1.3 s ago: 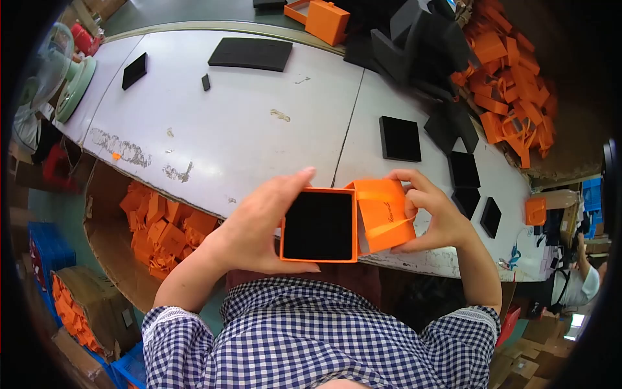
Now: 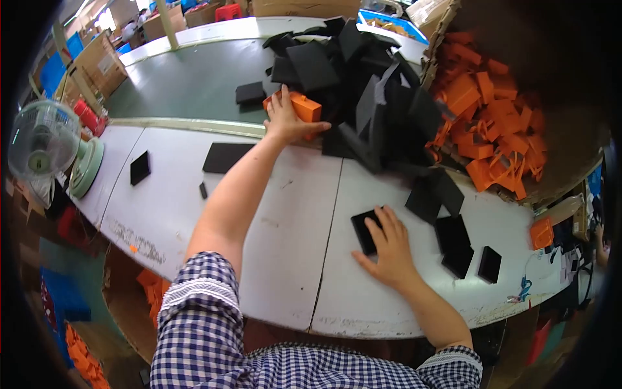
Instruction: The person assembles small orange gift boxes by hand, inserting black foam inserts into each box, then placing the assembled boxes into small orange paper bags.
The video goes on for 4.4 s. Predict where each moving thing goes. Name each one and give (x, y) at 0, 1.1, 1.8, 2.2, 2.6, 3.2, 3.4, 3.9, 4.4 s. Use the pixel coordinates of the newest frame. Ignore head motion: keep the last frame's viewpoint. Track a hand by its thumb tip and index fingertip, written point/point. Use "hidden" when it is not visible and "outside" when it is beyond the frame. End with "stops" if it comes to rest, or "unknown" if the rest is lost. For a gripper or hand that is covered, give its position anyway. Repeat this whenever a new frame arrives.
orange box tray: (301, 109) (266, 281) (317, 304) (332, 302) (328, 296) (287, 297) (278, 297) (278, 299) (294, 324)
black square foam insert: (370, 230) (390, 245) (317, 304) (330, 300) (324, 294) (287, 294) (279, 295) (281, 297) (291, 327)
orange bag sleeve with ribbon handles: hidden hidden hidden (480, 175) (481, 167) (387, 290) (382, 291) (386, 284) (357, 310)
left hand: (327, 128)/(279, 86) (264, 291)/(234, 210) (311, 319)/(304, 263) (315, 320)/(340, 310) (311, 318)/(333, 306) (282, 309)/(281, 265) (283, 313)/(265, 256) (287, 317)/(258, 251) (303, 342)/(288, 269)
right hand: (355, 254)/(368, 221) (380, 264)/(397, 238) (320, 328)/(316, 290) (476, 196)/(489, 180) (480, 182)/(486, 168) (412, 270)/(401, 247) (367, 281)/(353, 266) (401, 303)/(411, 286) (367, 339)/(383, 310)

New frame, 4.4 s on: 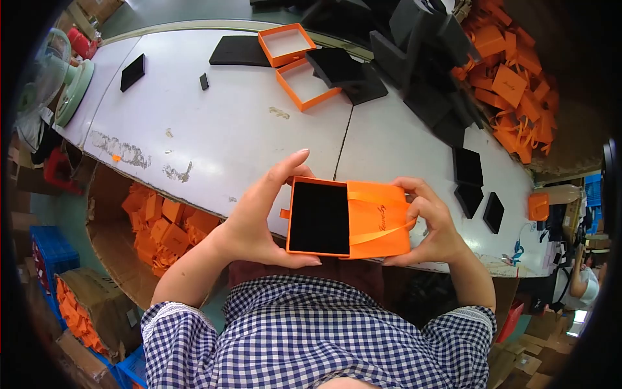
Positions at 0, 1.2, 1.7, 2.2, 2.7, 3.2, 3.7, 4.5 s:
orange box tray: (307, 83) (308, 174) (328, 197) (320, 197) (294, 198) (293, 186) (309, 202) (335, 246)
black square foam insert: (335, 66) (333, 168) (324, 197) (315, 198) (291, 198) (292, 186) (308, 202) (309, 257)
orange bag sleeve with ribbon handles: (509, 85) (509, 85) (509, 85) (501, 83) (407, 202) (397, 199) (397, 207) (350, 241)
left hand: (312, 258)/(308, 152) (303, 206)/(296, 130) (319, 221)/(333, 182) (310, 229)/(330, 212) (296, 233)/(293, 211) (302, 222)/(299, 199) (303, 241)/(304, 180) (330, 292)/(339, 186)
right hand: (385, 260)/(407, 223) (355, 192)/(337, 171) (354, 229)/(355, 174) (495, 83)/(513, 88) (419, 196)/(410, 178) (379, 181)/(378, 169) (402, 244)/(425, 214) (360, 280)/(378, 237)

